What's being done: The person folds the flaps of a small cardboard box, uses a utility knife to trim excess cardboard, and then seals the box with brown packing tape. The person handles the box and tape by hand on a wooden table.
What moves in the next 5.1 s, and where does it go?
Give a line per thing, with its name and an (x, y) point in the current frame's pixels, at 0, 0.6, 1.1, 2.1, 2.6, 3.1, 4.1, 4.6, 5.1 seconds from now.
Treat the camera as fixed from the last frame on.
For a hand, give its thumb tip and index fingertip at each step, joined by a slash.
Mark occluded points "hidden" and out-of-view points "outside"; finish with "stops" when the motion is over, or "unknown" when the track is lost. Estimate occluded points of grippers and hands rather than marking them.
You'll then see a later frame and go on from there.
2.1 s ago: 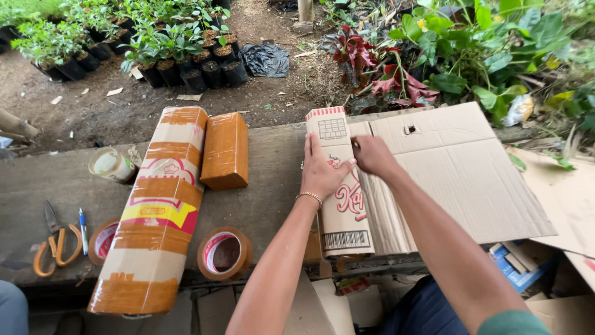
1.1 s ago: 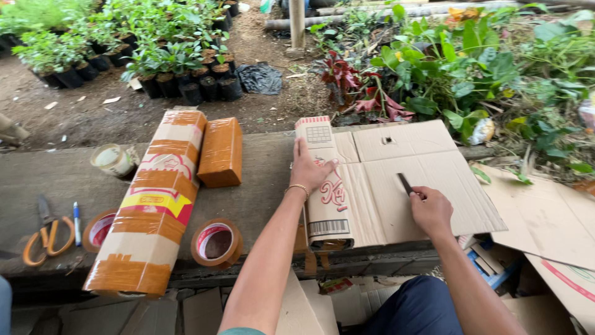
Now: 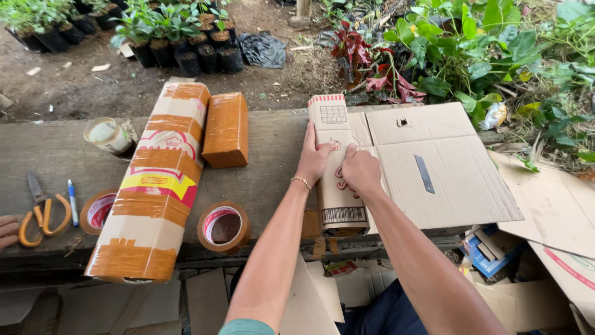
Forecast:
left hand: (333, 141)/(315, 117) (323, 148)/(312, 124) (336, 146)/(317, 117) (367, 151)/(348, 119) (362, 144)/(349, 122) (332, 140)/(316, 126) (347, 192)/(319, 163) (347, 194)/(320, 163) (342, 150)/(314, 127)
right hand: (352, 142)/(348, 168) (352, 144)/(345, 170) (354, 155)/(342, 175) (383, 159)/(368, 147) (374, 122)/(353, 114) (351, 124)/(349, 115) (354, 138)/(355, 126) (352, 185)/(358, 157) (345, 181)/(352, 152)

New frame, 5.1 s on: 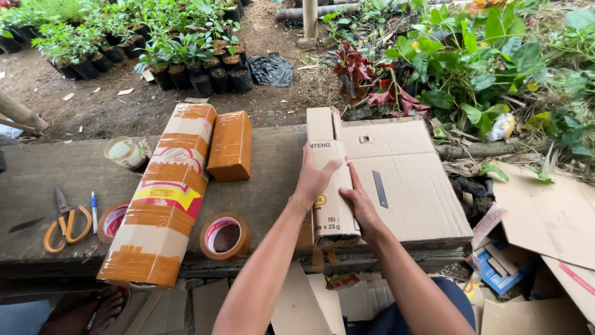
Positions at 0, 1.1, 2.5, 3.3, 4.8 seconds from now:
dark utility knife blade: (380, 189) (380, 189) (376, 183) (357, 142) (359, 190)
left hand: (338, 161)/(312, 139) (351, 140)/(341, 122) (340, 132)/(337, 123) stops
right hand: (341, 191)/(349, 163) (347, 188)/(352, 162) (380, 195)/(389, 190) (354, 155)/(363, 142) (358, 191)/(352, 188)

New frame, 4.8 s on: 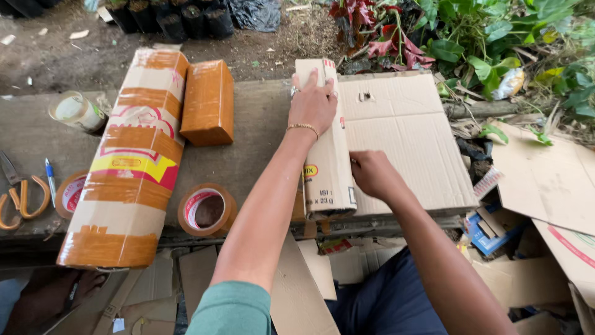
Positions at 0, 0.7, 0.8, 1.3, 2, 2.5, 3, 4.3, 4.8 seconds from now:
printed cardboard box wrap: (325, 141) (323, 140) (323, 140) (321, 141) (323, 140) (325, 139) (322, 143) (320, 145) (307, 144)
dark utility knife blade: (353, 162) (364, 250) (378, 210) (343, 90) (345, 99) (372, 118) (406, 141) (382, 152) (382, 152)
left hand: (333, 92)/(331, 81) (332, 92)/(330, 81) (331, 94)/(329, 82) (330, 94)/(328, 83) (333, 94)/(330, 82) (333, 93)/(331, 81) (332, 94)/(329, 82) (314, 126)/(308, 114) (297, 117)/(288, 113)
right hand: (351, 162)/(344, 158) (376, 247)/(372, 230) (382, 223)/(381, 205) (341, 102)/(342, 90) (345, 106)/(339, 105) (364, 234)/(357, 220) (404, 147)/(412, 152) (326, 125)/(329, 133) (321, 127)/(323, 136)

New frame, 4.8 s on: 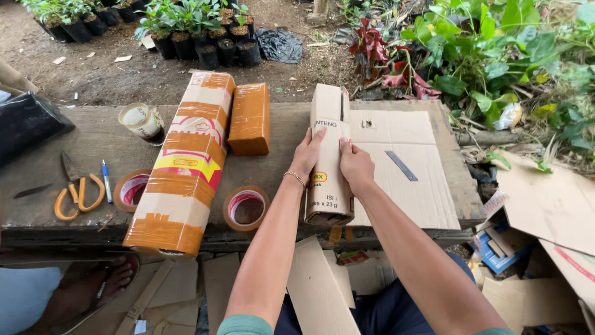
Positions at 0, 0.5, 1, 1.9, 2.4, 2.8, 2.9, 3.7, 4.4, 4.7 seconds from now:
printed cardboard box wrap: (329, 155) (328, 157) (341, 152) (344, 155) (347, 159) (348, 153) (347, 153) (344, 158) stops
left hand: (322, 131)/(311, 129) (315, 161)/(320, 157) (346, 163)/(329, 140) (349, 163)/(323, 140) (350, 158)/(330, 129) (369, 139)/(364, 119) (372, 136)/(366, 116) (362, 142)/(354, 118) (365, 109)/(319, 96) (364, 119)/(322, 97)
right hand: (344, 139)/(343, 149) (352, 147)/(340, 155) (384, 145)/(385, 153) (359, 149)/(363, 135) (362, 156)/(364, 137) (365, 155)/(365, 140) (366, 153)/(362, 140) (351, 105)/(351, 121) (363, 119)/(357, 129) (365, 129)/(352, 136)

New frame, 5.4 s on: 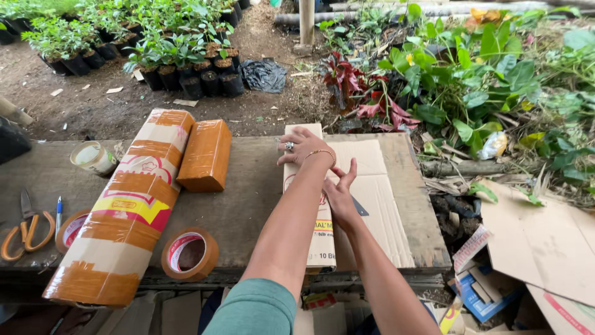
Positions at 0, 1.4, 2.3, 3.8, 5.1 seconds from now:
dark utility knife blade: (358, 206) (340, 199) (342, 156) stops
left hand: (321, 149)/(292, 128) (322, 162)/(309, 138) (320, 159)/(310, 138) (328, 167)/(312, 158) (320, 146)/(300, 111)
right hand: (325, 179)/(355, 164) (330, 206)/(349, 202) (342, 164)/(345, 165) (333, 162)/(331, 162) (329, 159)/(334, 156)

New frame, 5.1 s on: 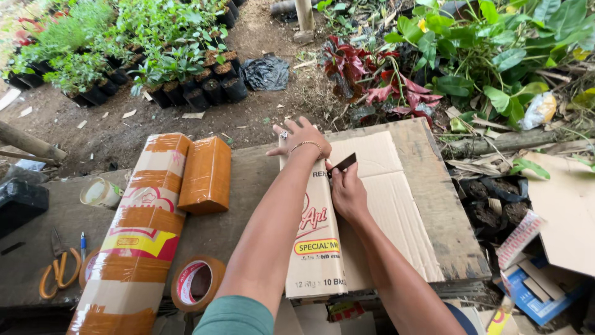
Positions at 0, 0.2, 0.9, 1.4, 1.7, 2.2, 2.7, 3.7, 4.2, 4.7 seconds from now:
dark utility knife blade: (345, 163) (342, 165) (334, 151) (331, 151) (330, 151) (328, 152) hidden hidden hidden hidden
left hand: (325, 156)/(299, 119) (325, 147)/(297, 117) (326, 154)/(300, 122) (326, 151)/(301, 121) (331, 150)/(302, 122) (302, 136)/(300, 113) (318, 172)/(316, 148) (319, 173)/(317, 148) (320, 172)/(318, 147) (336, 182)/(317, 149)
right hand: (336, 169)/(342, 164) (335, 170)/(338, 164) (339, 159)/(337, 155) (332, 156)/(326, 151) (328, 158)/(322, 154) (330, 157)/(329, 149) (336, 159)/(334, 158) (332, 157)/(333, 158) (330, 150)/(333, 152) (338, 186)/(339, 189)

